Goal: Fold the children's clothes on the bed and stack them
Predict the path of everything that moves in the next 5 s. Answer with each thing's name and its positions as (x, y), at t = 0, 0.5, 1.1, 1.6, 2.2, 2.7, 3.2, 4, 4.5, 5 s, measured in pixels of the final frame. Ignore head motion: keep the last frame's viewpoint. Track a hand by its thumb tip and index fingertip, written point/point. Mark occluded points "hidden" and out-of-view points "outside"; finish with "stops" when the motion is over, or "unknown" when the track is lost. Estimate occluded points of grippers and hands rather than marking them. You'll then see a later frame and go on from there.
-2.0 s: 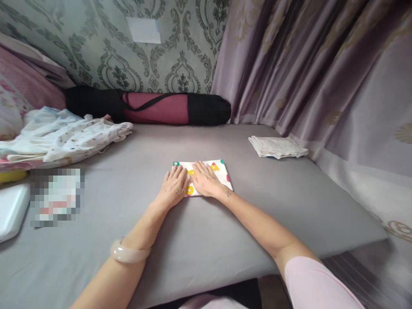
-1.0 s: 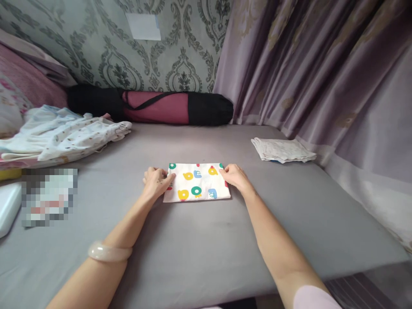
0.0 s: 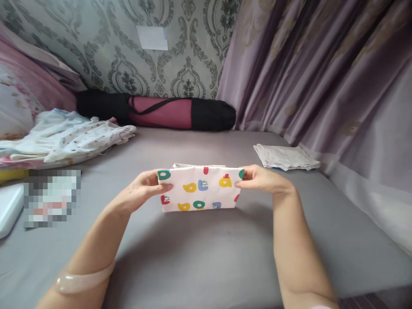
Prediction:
white cloth with colorful letter print: (200, 188) (200, 172) (200, 184) stops
left hand: (173, 186)/(177, 178) (166, 176)/(167, 170) (180, 193)/(180, 195) (186, 193)/(190, 183) (189, 196)/(188, 198) (190, 197)/(189, 199) (187, 192)/(185, 200) (184, 195)/(196, 195) (182, 197)/(197, 196) (180, 210)/(193, 204)
right hand: (236, 185)/(226, 181) (234, 173)/(230, 171) (233, 190)/(226, 193) (199, 177)/(203, 165) (207, 194)/(207, 196) (205, 197)/(208, 198) (206, 194)/(207, 196) (209, 196)/(207, 195) (213, 195)/(206, 198) (200, 193)/(205, 195)

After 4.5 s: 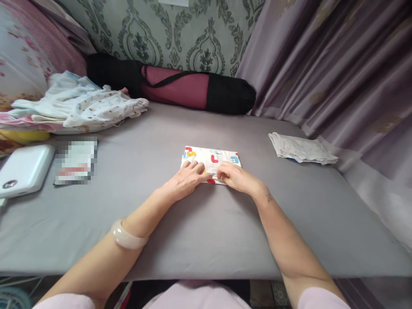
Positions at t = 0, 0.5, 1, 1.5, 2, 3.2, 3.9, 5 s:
left hand: (197, 176)/(210, 177) (193, 188)/(205, 184) (187, 191)/(205, 181) (187, 189)/(203, 182) (192, 183)/(201, 176) (176, 169)/(181, 166) (185, 173)/(194, 163) (183, 169)/(178, 170)
right hand: (226, 177)/(220, 180) (213, 174)/(218, 176) (208, 173)/(216, 171) (219, 178)/(224, 172) (236, 162)/(233, 154) (201, 158)/(205, 150) (198, 153)/(199, 144) (241, 162)/(239, 169)

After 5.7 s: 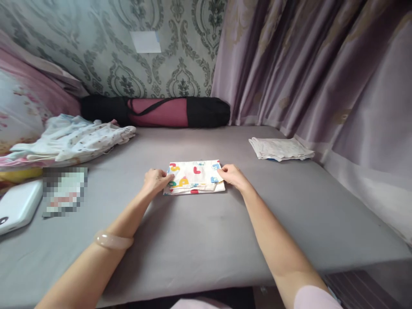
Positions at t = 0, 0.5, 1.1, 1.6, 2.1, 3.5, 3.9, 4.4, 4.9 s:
white cloth with colorful letter print: (195, 177) (194, 177) (195, 177) (231, 163) (282, 143) stops
left hand: (172, 175)/(167, 181) (173, 172)/(167, 176) (180, 172)/(175, 174) (219, 152)/(214, 154) (269, 142)/(269, 138) (184, 168)/(181, 162) (185, 168)/(183, 161) stops
right hand: (218, 171)/(220, 176) (216, 173)/(219, 170) (219, 182)/(216, 179) (254, 172)/(251, 169) (303, 147)/(298, 144) (272, 140)/(282, 139) (262, 144)/(260, 141) (260, 143)/(259, 138) (212, 164)/(212, 158)

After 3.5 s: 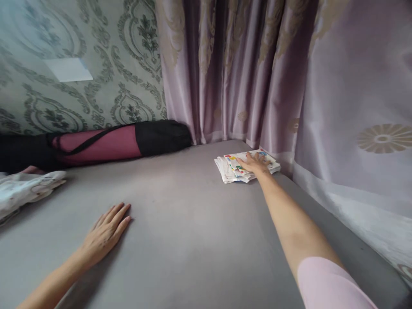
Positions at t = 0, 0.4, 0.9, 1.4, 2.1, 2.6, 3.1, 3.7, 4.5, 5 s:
white baby top with hippo print: (27, 189) (27, 189) (27, 189) (27, 189) (4, 195) (12, 193) (54, 187) (101, 196) (134, 205) (168, 224)
left hand: (127, 218)/(129, 206) (127, 219)/(129, 206) (125, 218)/(128, 205) (125, 217)/(128, 204) outside outside outside outside/(2, 176) (52, 225)/(65, 210) (114, 231)/(128, 225)
right hand: (236, 158)/(247, 153) (226, 164)/(225, 159) (225, 161)/(225, 155) (167, 202)/(169, 192) (136, 225)/(141, 211) (136, 226)/(140, 212) (135, 226)/(140, 212) (113, 228)/(106, 217) (104, 204)/(116, 208) (163, 212)/(171, 212)

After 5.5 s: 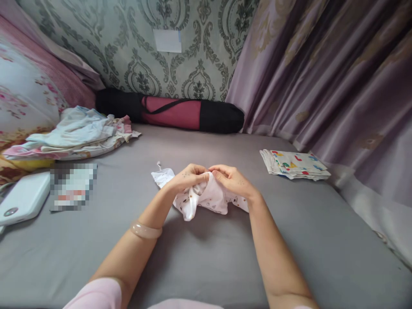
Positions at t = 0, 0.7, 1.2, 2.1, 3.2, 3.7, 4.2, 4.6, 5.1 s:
white baby top with hippo print: (206, 193) (221, 179) (230, 174) (211, 190) (205, 141) (203, 145) (206, 151) (207, 173) (205, 154)
left hand: (213, 176)/(207, 182) (218, 180)/(208, 176) (207, 171)/(210, 169) (194, 163)/(194, 160) (173, 105)/(174, 109) (177, 105)/(176, 105) (188, 116)/(184, 117) (192, 132)/(189, 133) (184, 122)/(183, 124)
right hand: (212, 172)/(206, 171) (233, 157)/(232, 160) (250, 152)/(248, 156) (238, 160)/(236, 161) (252, 116)/(243, 117) (243, 121)/(237, 124) (231, 139)/(232, 140) (237, 156)/(233, 155) (239, 129)/(237, 132)

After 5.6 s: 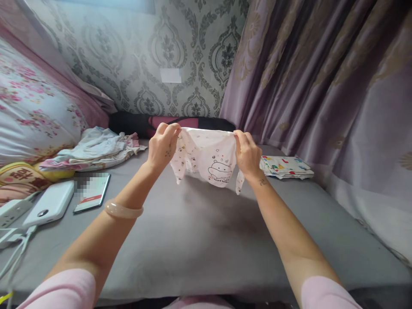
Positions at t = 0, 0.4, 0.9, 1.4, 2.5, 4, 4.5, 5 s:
white baby top with hippo print: (205, 155) (196, 171) (198, 211) (198, 215) (199, 184) (200, 180) stops
left hand: (179, 131)/(181, 130) (152, 136)/(156, 130) (182, 173)/(180, 175) (187, 179)/(185, 180) (190, 159)/(188, 159) (223, 174)/(219, 165) stops
right hand: (237, 138)/(232, 132) (253, 147)/(249, 140) (221, 176)/(220, 179) (215, 179)/(214, 180) (218, 153)/(218, 162) (251, 170)/(250, 170) (220, 170)/(221, 165) (237, 172)/(245, 170)

